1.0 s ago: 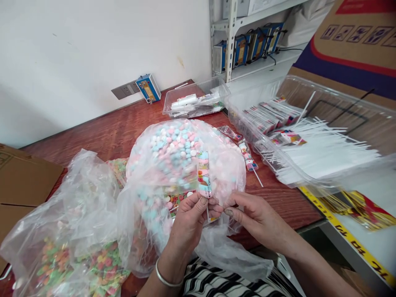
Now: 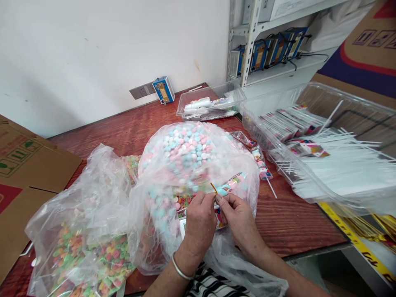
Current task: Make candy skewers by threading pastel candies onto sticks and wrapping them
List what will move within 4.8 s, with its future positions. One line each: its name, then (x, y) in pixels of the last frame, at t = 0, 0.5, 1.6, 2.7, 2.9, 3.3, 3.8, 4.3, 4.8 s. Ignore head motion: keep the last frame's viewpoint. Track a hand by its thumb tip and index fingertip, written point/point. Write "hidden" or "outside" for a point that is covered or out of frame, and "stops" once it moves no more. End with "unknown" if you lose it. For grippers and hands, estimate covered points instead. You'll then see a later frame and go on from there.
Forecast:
wrapped candy skewer: (228, 186) (228, 185) (216, 176) (212, 173) (216, 174) (234, 184) (220, 193) (223, 194) (220, 198)
left hand: (211, 198)/(217, 198) (215, 202)/(220, 195) (214, 195)/(212, 193) (212, 192)/(214, 193) (213, 194)/(216, 191) (216, 194)/(222, 192) (203, 190)/(217, 206) (213, 209)/(233, 206) (203, 210)/(233, 206)
right hand: (216, 196)/(219, 208) (218, 194)/(223, 208) (216, 194)/(221, 197) (218, 192)/(216, 198) (217, 193)/(219, 198) (221, 193)/(225, 198) (230, 195)/(227, 201) (230, 199)/(233, 207) (227, 192)/(232, 198)

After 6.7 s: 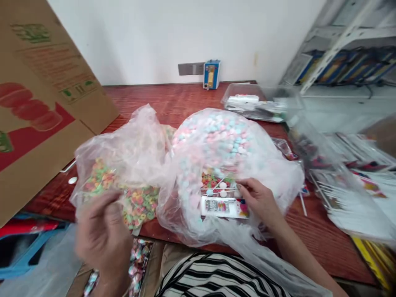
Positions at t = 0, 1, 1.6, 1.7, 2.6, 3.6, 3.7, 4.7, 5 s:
white skewer stick: (224, 190) (224, 190) (252, 159) (252, 157) (216, 169) (223, 170) (222, 169) (224, 180) (225, 180)
large plastic bag of pastel marshmallows: (226, 172) (232, 168) (245, 160) stops
right hand: (240, 186)/(236, 185) (238, 157)/(234, 158) (263, 165)/(253, 165) (261, 165)/(253, 168) (222, 173)/(221, 173) (225, 171)/(222, 169) (225, 173)/(222, 167) (232, 182)/(222, 186) (232, 180)/(223, 187)

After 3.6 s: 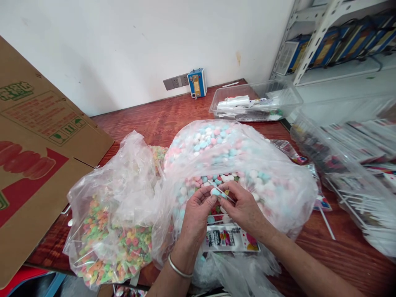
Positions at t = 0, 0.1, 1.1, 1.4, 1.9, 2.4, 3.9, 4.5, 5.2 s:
white skewer stick: (220, 191) (219, 191) (222, 205) (224, 205) (225, 206) (220, 206) (213, 219) (214, 226) (219, 212)
blue and pink marshmallow: (215, 192) (214, 192) (211, 190) (214, 192) (220, 197) (225, 209) (219, 224) (218, 228) (224, 217)
left hand: (216, 194)/(214, 188) (216, 194)/(212, 188) (211, 192)/(209, 186) (216, 194)/(213, 187) (221, 202)/(220, 195) (224, 214)/(226, 205) (202, 217)/(202, 215) (210, 223)/(207, 218) (199, 208)/(201, 203)
right hand: (221, 196)/(217, 194) (221, 198)/(216, 192) (229, 212)/(219, 216) (229, 209)/(220, 218) (229, 209)/(228, 220) (230, 216)/(226, 224) (229, 234)/(227, 240) (228, 237)/(229, 248) (231, 226)/(234, 238)

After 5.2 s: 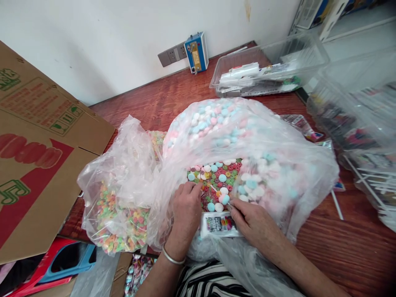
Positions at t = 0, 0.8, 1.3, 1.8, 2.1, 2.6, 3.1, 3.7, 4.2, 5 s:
white skewer stick: (220, 194) (220, 194) (221, 194) (219, 196) (219, 198) (224, 198) (235, 183) (242, 178) (235, 175) (248, 173)
blue and pink marshmallow: (224, 199) (224, 199) (225, 199) (223, 201) (222, 200) (231, 204) (241, 190) (247, 184) (238, 178) (249, 173)
orange gummy ring: hidden hidden hidden (217, 195) (217, 195) (227, 201) (236, 186) (243, 179) (234, 174) (245, 167)
white and pink marshmallow: hidden hidden hidden hidden hidden hidden hidden (216, 171) (216, 172) (238, 182)
left hand: (199, 191)/(201, 186) (201, 192)/(206, 189) (200, 186)/(205, 185) (210, 187)/(209, 186) (216, 189)/(211, 191) (227, 196)/(228, 197) (205, 173)/(214, 167) (216, 173)/(218, 166) (218, 171)/(219, 168) (242, 191)/(235, 177)
right hand: (230, 207)/(233, 218) (230, 207)/(234, 221) (230, 205)/(234, 218) (230, 208)/(234, 222) (230, 208)/(231, 220) (239, 212)/(229, 214) (245, 197)/(244, 207) (248, 192)/(249, 205) (241, 184)/(247, 197) (243, 182)/(235, 179)

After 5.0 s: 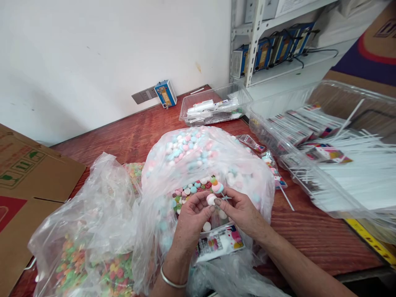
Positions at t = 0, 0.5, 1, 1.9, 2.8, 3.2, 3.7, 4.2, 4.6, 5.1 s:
white skewer stick: (218, 188) (211, 207) (212, 210) (213, 211) (209, 207) (205, 212) (208, 211) (212, 208) (210, 210) (206, 216)
blue and pink marshmallow: (218, 188) (217, 213) (217, 215) (218, 215) (214, 211) (210, 216) (213, 216) (217, 211) (215, 214) (211, 220)
orange gummy ring: (215, 183) (211, 208) (212, 210) (214, 211) (209, 207) (205, 212) (209, 211) (212, 208) (210, 210) (206, 216)
white and pink marshmallow: (212, 199) (195, 192) (197, 193) (210, 207) (204, 203) (199, 209) (204, 207) (206, 203) (205, 207) (201, 213)
left hand: (216, 205)/(210, 194) (197, 193)/(194, 189) (201, 196)/(198, 191) (209, 216)/(210, 205) (174, 198)/(176, 196) (189, 205)/(189, 204) (185, 212)/(185, 206) (163, 209)/(165, 203) (176, 209)/(178, 206) (190, 209)/(190, 208)
right hand: (215, 198)/(210, 196) (225, 224)/(227, 238) (222, 222)/(225, 239) (222, 219)/(222, 229) (219, 215)/(225, 227) (217, 220)/(222, 233) (219, 220)/(223, 233) (221, 217)/(224, 229) (220, 219)/(224, 232) (218, 223)/(223, 237)

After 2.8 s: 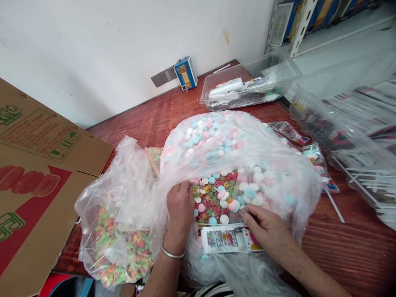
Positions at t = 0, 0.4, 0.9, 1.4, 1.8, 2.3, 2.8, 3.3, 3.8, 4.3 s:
white skewer stick: (230, 200) (224, 205) (228, 205) (233, 202) (230, 204) (225, 209) (225, 208) (222, 205) (224, 208) (235, 197)
blue and pink marshmallow: (235, 205) (229, 210) (234, 211) (238, 206) (235, 209) (231, 214) (231, 214) (228, 210) (233, 215) (242, 206)
orange gummy ring: (230, 200) (224, 205) (229, 205) (233, 202) (231, 204) (226, 209) (225, 209) (222, 206) (229, 211) (238, 201)
white and pink marshmallow: (224, 196) (218, 201) (223, 200) (227, 195) (224, 199) (220, 205) (220, 204) (216, 201) (225, 208) (233, 194)
green gummy ring: hidden hidden hidden hidden hidden (208, 198) (210, 199) (209, 196) (219, 192) (228, 189)
left hand: (192, 186)/(194, 184) (207, 196)/(208, 194) (202, 202)/(203, 196) (181, 195)/(183, 189) (194, 197)/(196, 194) (209, 199)/(208, 198) (211, 200)/(210, 199) (207, 191)/(216, 190) (219, 200)/(230, 204) (189, 162)/(191, 162)
right hand: (241, 212)/(246, 225) (237, 216)/(242, 230) (241, 217)/(244, 231) (243, 214)/(246, 226) (242, 216)/(245, 229) (239, 220)/(243, 234) (239, 220)/(244, 234) (238, 221)/(236, 229) (239, 222)/(237, 232) (246, 213)/(250, 227)

